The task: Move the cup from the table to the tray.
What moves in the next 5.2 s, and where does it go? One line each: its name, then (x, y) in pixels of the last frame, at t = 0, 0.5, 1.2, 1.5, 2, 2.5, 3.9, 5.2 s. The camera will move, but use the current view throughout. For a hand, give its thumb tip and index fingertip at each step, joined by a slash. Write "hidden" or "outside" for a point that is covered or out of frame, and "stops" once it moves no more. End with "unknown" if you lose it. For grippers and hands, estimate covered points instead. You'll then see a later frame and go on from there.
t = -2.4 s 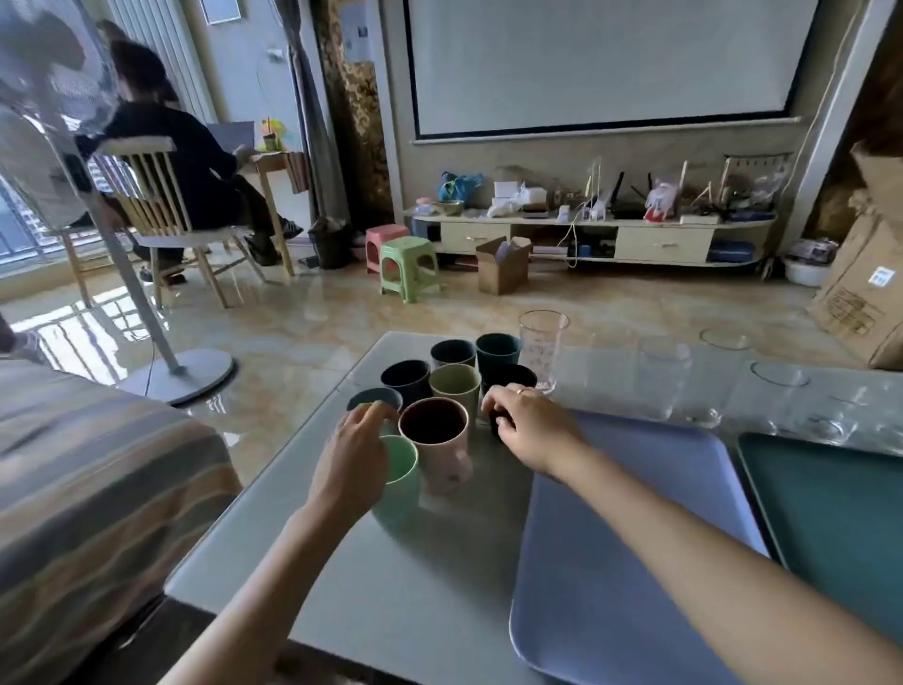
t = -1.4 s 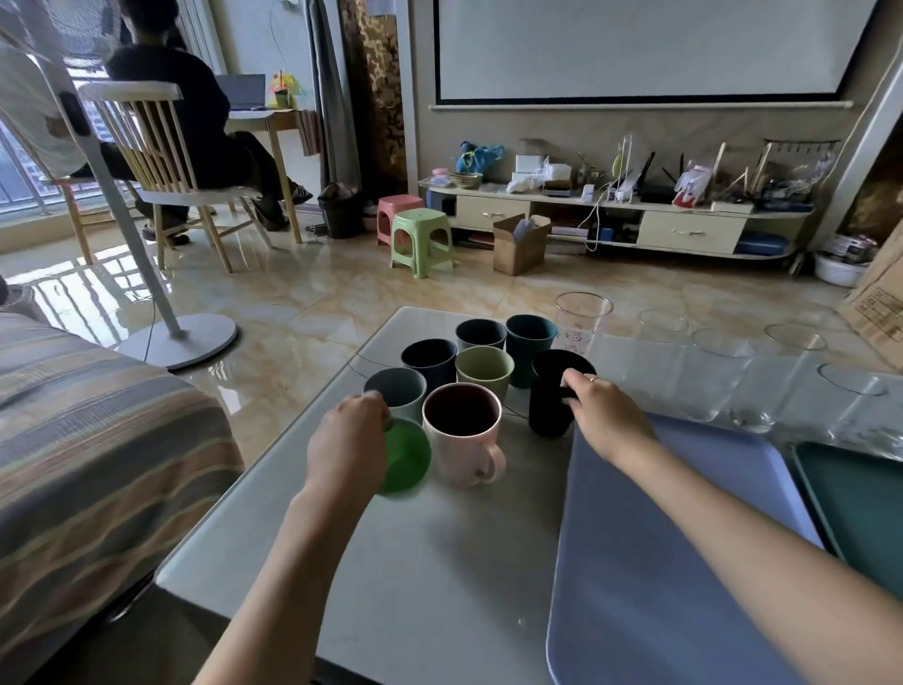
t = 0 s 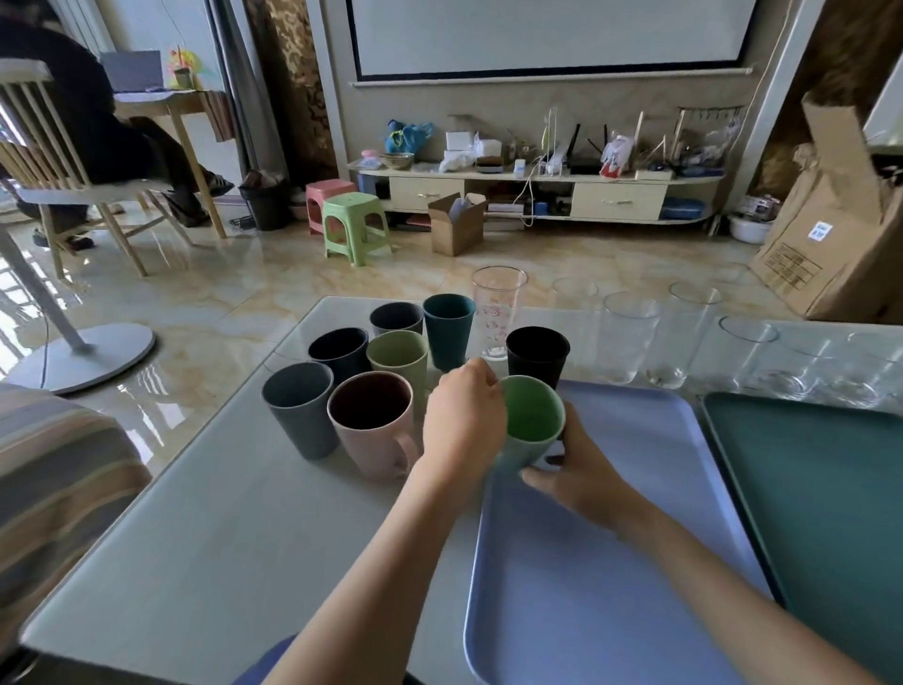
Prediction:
mint green cup: (528, 421) (540, 410) (536, 412) (537, 412) (538, 394) stops
olive green cup: (399, 359) (399, 359) (399, 359) (399, 359) (399, 359) (400, 357) (533, 477) (536, 459)
gray-blue ribbed cup: (302, 407) (302, 407) (302, 407) (302, 407) (302, 407) (300, 409) (379, 417) (531, 575)
left hand: (492, 379)/(495, 381) (485, 452)/(473, 447) (486, 488)/(487, 480) (464, 486)/(483, 480) (311, 410)/(331, 403) (289, 426)/(279, 405) (369, 420)/(362, 420) (441, 489)/(452, 491)
right hand: (515, 467)/(524, 406) (521, 433)/(547, 388) (518, 433)/(547, 388) (512, 443)/(577, 378) (465, 383)/(457, 354) (427, 367)/(414, 368) (555, 484)/(550, 475) (633, 591)/(574, 512)

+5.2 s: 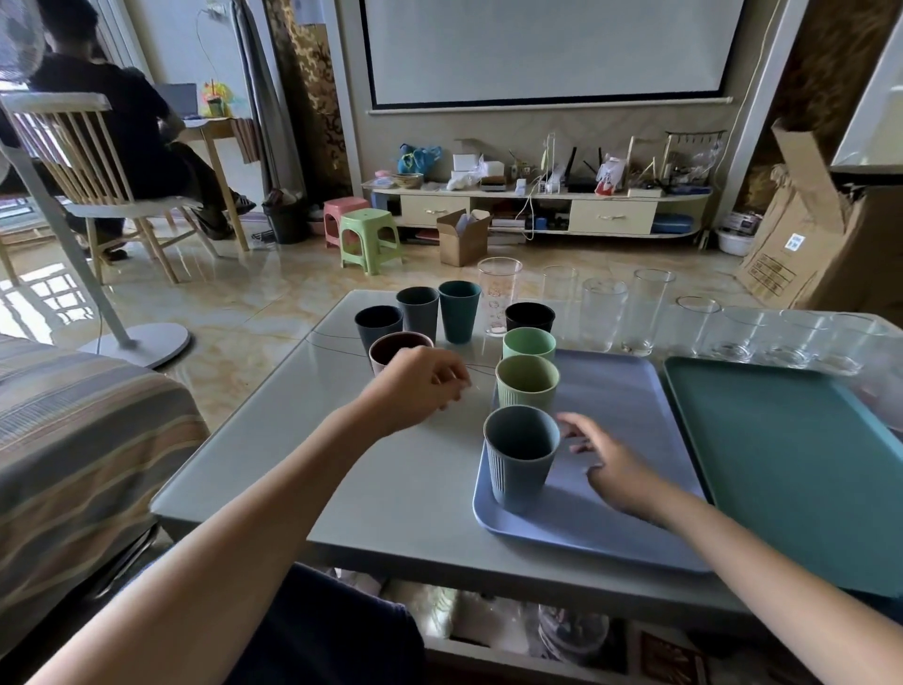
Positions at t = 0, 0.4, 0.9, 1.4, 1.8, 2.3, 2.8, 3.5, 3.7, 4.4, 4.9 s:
teal ribbed cup: (459, 309) (459, 309) (453, 307) (456, 283) (524, 232) (601, 317) (585, 344) (587, 320) stops
navy ribbed cup: (378, 325) (378, 325) (381, 317) (349, 300) (416, 255) (525, 281) (565, 273) (597, 354) (588, 369) (582, 365) (582, 365)
pink mug: (397, 352) (397, 352) (397, 352) (397, 352) (397, 352) (397, 352) (397, 352) (397, 352) (397, 352) (397, 352) (412, 362)
left hand: (459, 386)/(466, 386) (350, 338)/(375, 311) (377, 342)/(381, 320) (342, 313)/(338, 309) (402, 270)/(395, 260) (510, 289)/(505, 276) (551, 280)/(545, 266) (466, 311)/(489, 266) (434, 314)/(450, 273) (411, 320)/(430, 300) (401, 373)/(411, 355)
right hand: (594, 469)/(553, 418) (542, 317)/(513, 313) (467, 306)/(454, 295) (470, 278)/(460, 277) (549, 230)/(532, 226) (622, 309)/(607, 314) (617, 336)/(589, 314) (579, 385)/(603, 349) (560, 399)/(592, 358) (622, 334)/(598, 300) (445, 302)/(422, 284)

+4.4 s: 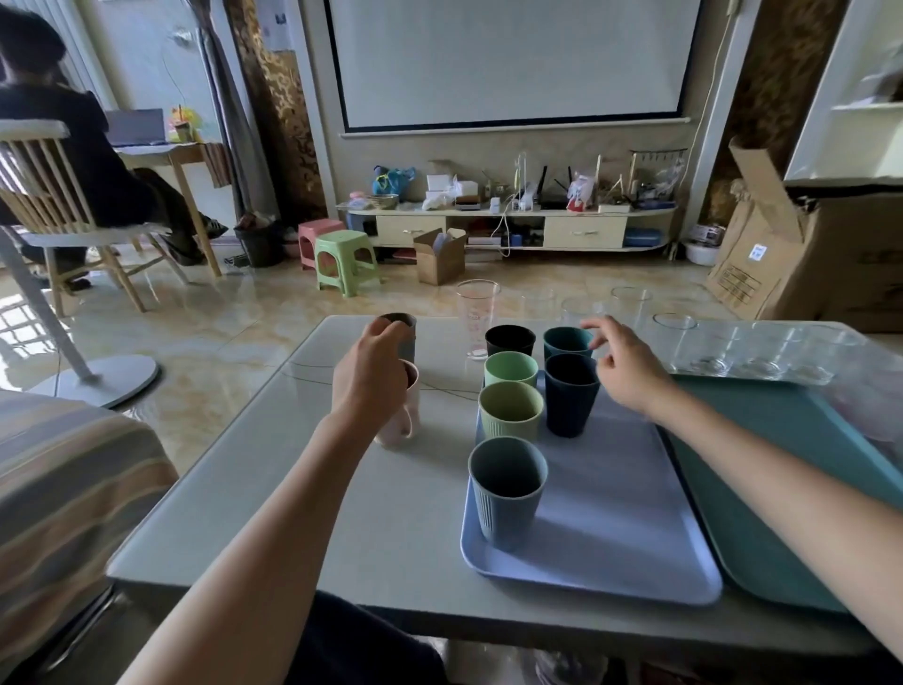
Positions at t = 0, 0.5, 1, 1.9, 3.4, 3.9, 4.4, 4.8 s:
dark gray ribbed cup: (402, 332) (402, 332) (396, 334) (584, 322) (528, 425) stops
pink mug: (404, 410) (388, 393) (388, 392) (459, 294) (600, 373) (619, 496) (541, 507) (541, 507)
lavender blue tray: (581, 473) (581, 473) (581, 473) (581, 473) (581, 473) (581, 473) (581, 473) (601, 463)
left hand: (389, 354)/(408, 331) (381, 407)/(391, 387) (371, 399)/(380, 393) (444, 322)/(438, 318) (580, 394)/(578, 394) (608, 520)/(614, 523) (572, 438)/(575, 442) (458, 477)/(453, 485)
right hand: (605, 358)/(579, 324) (424, 330)/(400, 312) (404, 349)/(400, 338) (611, 329)/(598, 313) (650, 400)/(639, 424) (672, 522)/(662, 552) (700, 506)/(695, 536) (689, 528)/(675, 500)

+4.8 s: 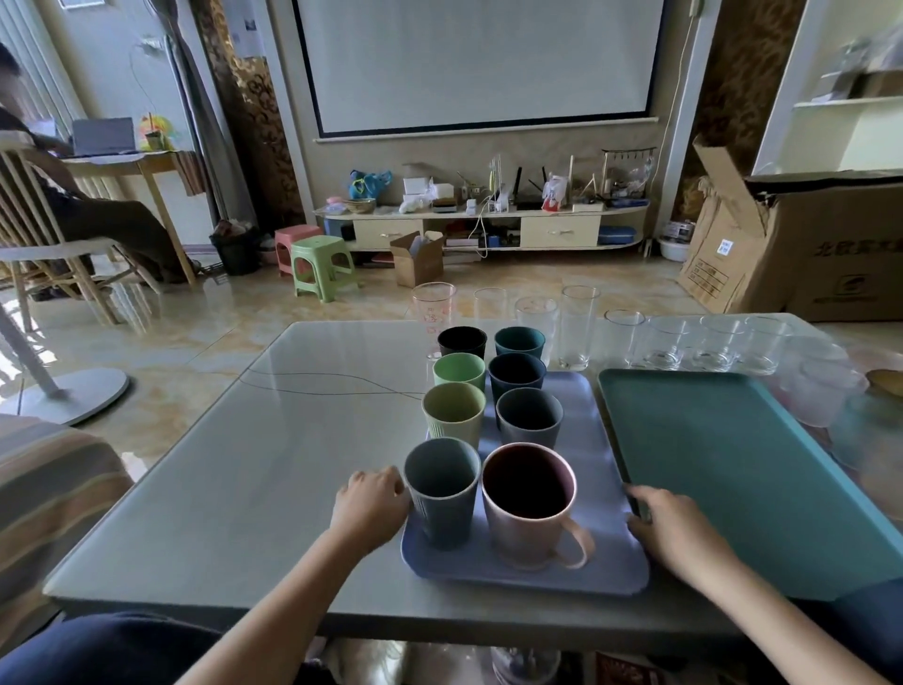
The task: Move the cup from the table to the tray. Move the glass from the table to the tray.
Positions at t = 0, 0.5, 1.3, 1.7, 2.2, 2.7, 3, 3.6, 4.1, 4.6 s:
lavender blue tray: (543, 459) (510, 466) (520, 464) stops
tall clear glass: (576, 328) (576, 328) (556, 318) (554, 322) (509, 324) (489, 336) (498, 328) stops
frosted clear glass: (536, 322) (536, 322) (536, 322) (536, 322) (536, 322) (536, 322) (536, 322) (548, 342) (541, 357) (514, 379)
left hand: (400, 479)/(397, 487) (379, 501)/(383, 503) (365, 448)/(359, 469) (357, 451)/(357, 467) (358, 445)/(357, 468) (360, 440)/(359, 468) (360, 439)/(356, 467) (359, 442)/(362, 466) (359, 442)/(357, 471) (361, 439)/(354, 472)
right hand: (623, 519)/(613, 492) (585, 513)/(578, 503) (579, 298)/(576, 279) (576, 309)/(581, 316) (547, 314)/(542, 318) (518, 327)/(518, 331) (553, 324)/(535, 293) (558, 334)/(563, 336) (561, 351)/(559, 350) (525, 378)/(530, 374)

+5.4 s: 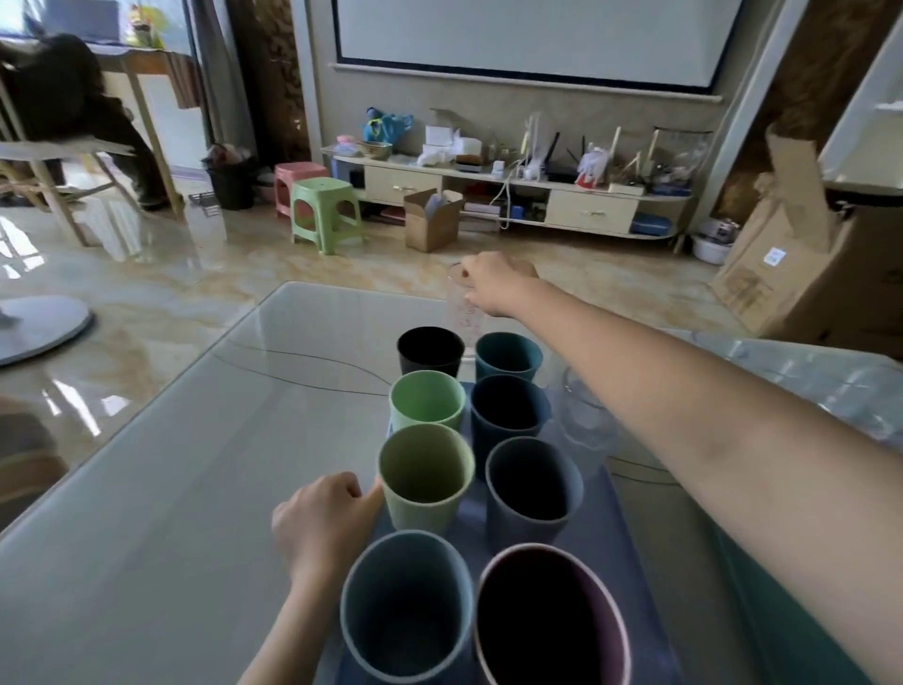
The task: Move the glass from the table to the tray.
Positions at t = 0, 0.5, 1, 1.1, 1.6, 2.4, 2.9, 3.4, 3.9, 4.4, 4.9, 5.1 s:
glass with pink pattern: (467, 301) (475, 274) (650, 240) (713, 288) (650, 485) (626, 485) stops
thin clear glass: (558, 312) (558, 312) (558, 312) (558, 312) (558, 312) (558, 312) (558, 312) (609, 288) (823, 473) (709, 618) (593, 517) (593, 517)
left hand: (366, 469)/(360, 510) (372, 469)/(363, 508) (371, 531)/(358, 552) (364, 546)/(355, 560) (360, 578)/(359, 577) (361, 543)/(352, 542) (366, 487)/(352, 527) (371, 482)/(352, 521) (319, 487)/(347, 541) (372, 539)/(388, 531) (318, 553)/(343, 524) (340, 616)/(337, 568)
right hand: (470, 287)/(465, 277) (486, 269)/(483, 265) (714, 238)/(702, 230) (783, 294)/(779, 292) (700, 494)/(693, 502) (732, 399)/(696, 402) (592, 315)/(556, 295) (626, 290)/(620, 296) (867, 467)/(871, 479) (799, 675)/(801, 673) (817, 676)/(748, 571) outside

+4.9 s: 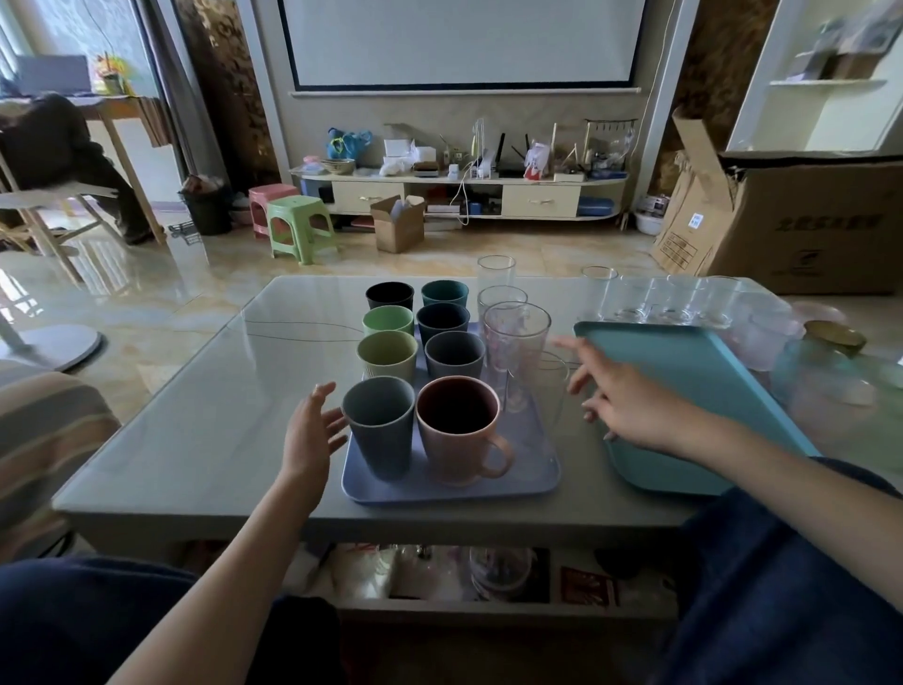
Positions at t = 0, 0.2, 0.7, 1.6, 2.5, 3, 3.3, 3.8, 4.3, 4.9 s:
lavender blue tray: (515, 438) (515, 438) (455, 420) (434, 382) (470, 387) stops
dark green tray: (684, 398) (684, 398) (684, 398) (684, 398) (694, 410) (655, 420) (643, 416) (663, 413) stops
small clear glass: (594, 292) (594, 292) (594, 292) (594, 292) (594, 292) (594, 292) (594, 292) (598, 289) (570, 308) (570, 306)
left hand: (323, 390)/(337, 386) (342, 445)/(337, 427) (347, 452)/(353, 422) (328, 409)/(331, 395) (638, 375)/(638, 362) (559, 388)/(567, 350) (553, 378)/(549, 352) (558, 373)/(559, 354) stops
right hand: (587, 398)/(549, 352) (597, 446)/(593, 446) (548, 458)/(553, 478) (513, 421)/(515, 435) (782, 411)/(751, 399) (707, 447)/(669, 425) (664, 374)/(647, 366) (597, 287)/(594, 290) (570, 310)/(573, 311) (638, 299)/(641, 298)

